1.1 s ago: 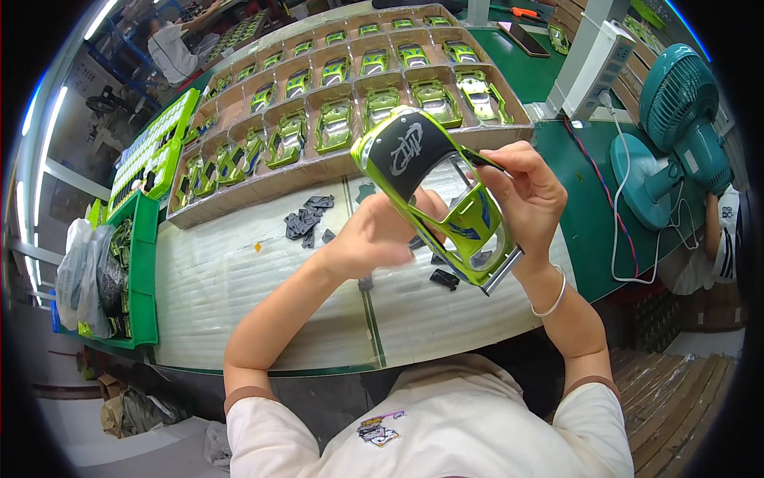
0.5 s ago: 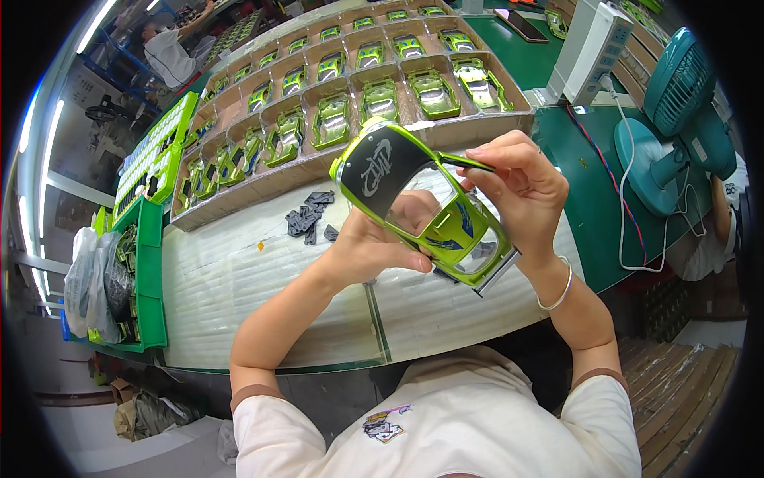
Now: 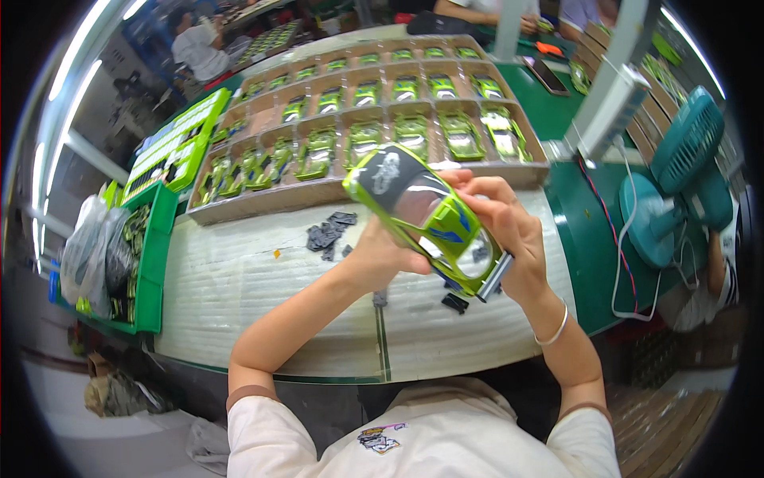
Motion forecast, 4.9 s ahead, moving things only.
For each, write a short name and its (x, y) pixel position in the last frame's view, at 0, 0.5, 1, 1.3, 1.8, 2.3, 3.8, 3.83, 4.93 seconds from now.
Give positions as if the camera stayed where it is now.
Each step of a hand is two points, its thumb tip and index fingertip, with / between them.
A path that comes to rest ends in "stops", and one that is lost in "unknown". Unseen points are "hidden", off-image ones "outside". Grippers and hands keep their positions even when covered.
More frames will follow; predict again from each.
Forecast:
green toy car body shell: (427, 220) (253, 96) (255, 109) (255, 116) stops
green toy car body shell: (295, 109) (295, 109) (295, 109) (285, 99) (276, 71) (504, 186) (468, 240) (468, 241) (478, 257)
left hand: (429, 270)/(453, 166) (266, 102)/(249, 100) (242, 103)/(211, 116) (300, 103)/(281, 101) (288, 77)/(261, 75) (466, 215)/(482, 170) (447, 268)/(466, 257) (447, 269)/(466, 258) (457, 286)/(479, 277)
right hand: (492, 212)/(460, 201) (471, 210)/(463, 196) (477, 212)/(468, 207) (479, 208)/(470, 204) (482, 194)/(470, 180) (498, 175)/(472, 168) (457, 269)/(472, 228) (457, 269)/(472, 228) (466, 290)/(485, 225)

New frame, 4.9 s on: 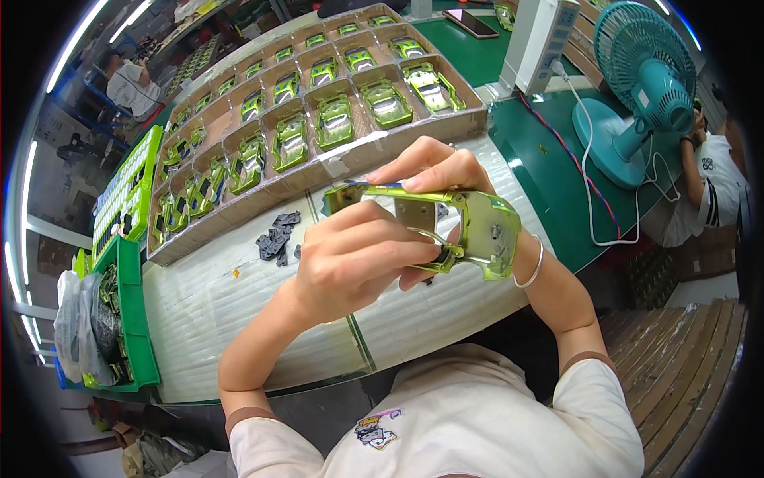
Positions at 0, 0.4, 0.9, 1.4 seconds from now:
green toy car body shell: (424, 223) (415, 194) (441, 212) (458, 218)
left hand: (406, 262)/(425, 247) (378, 240)/(370, 157) (421, 260)/(390, 177) (427, 270)/(414, 193)
right hand: (411, 265)/(410, 189) (431, 159)/(387, 129) (435, 210)/(425, 181) (424, 212)/(437, 179)

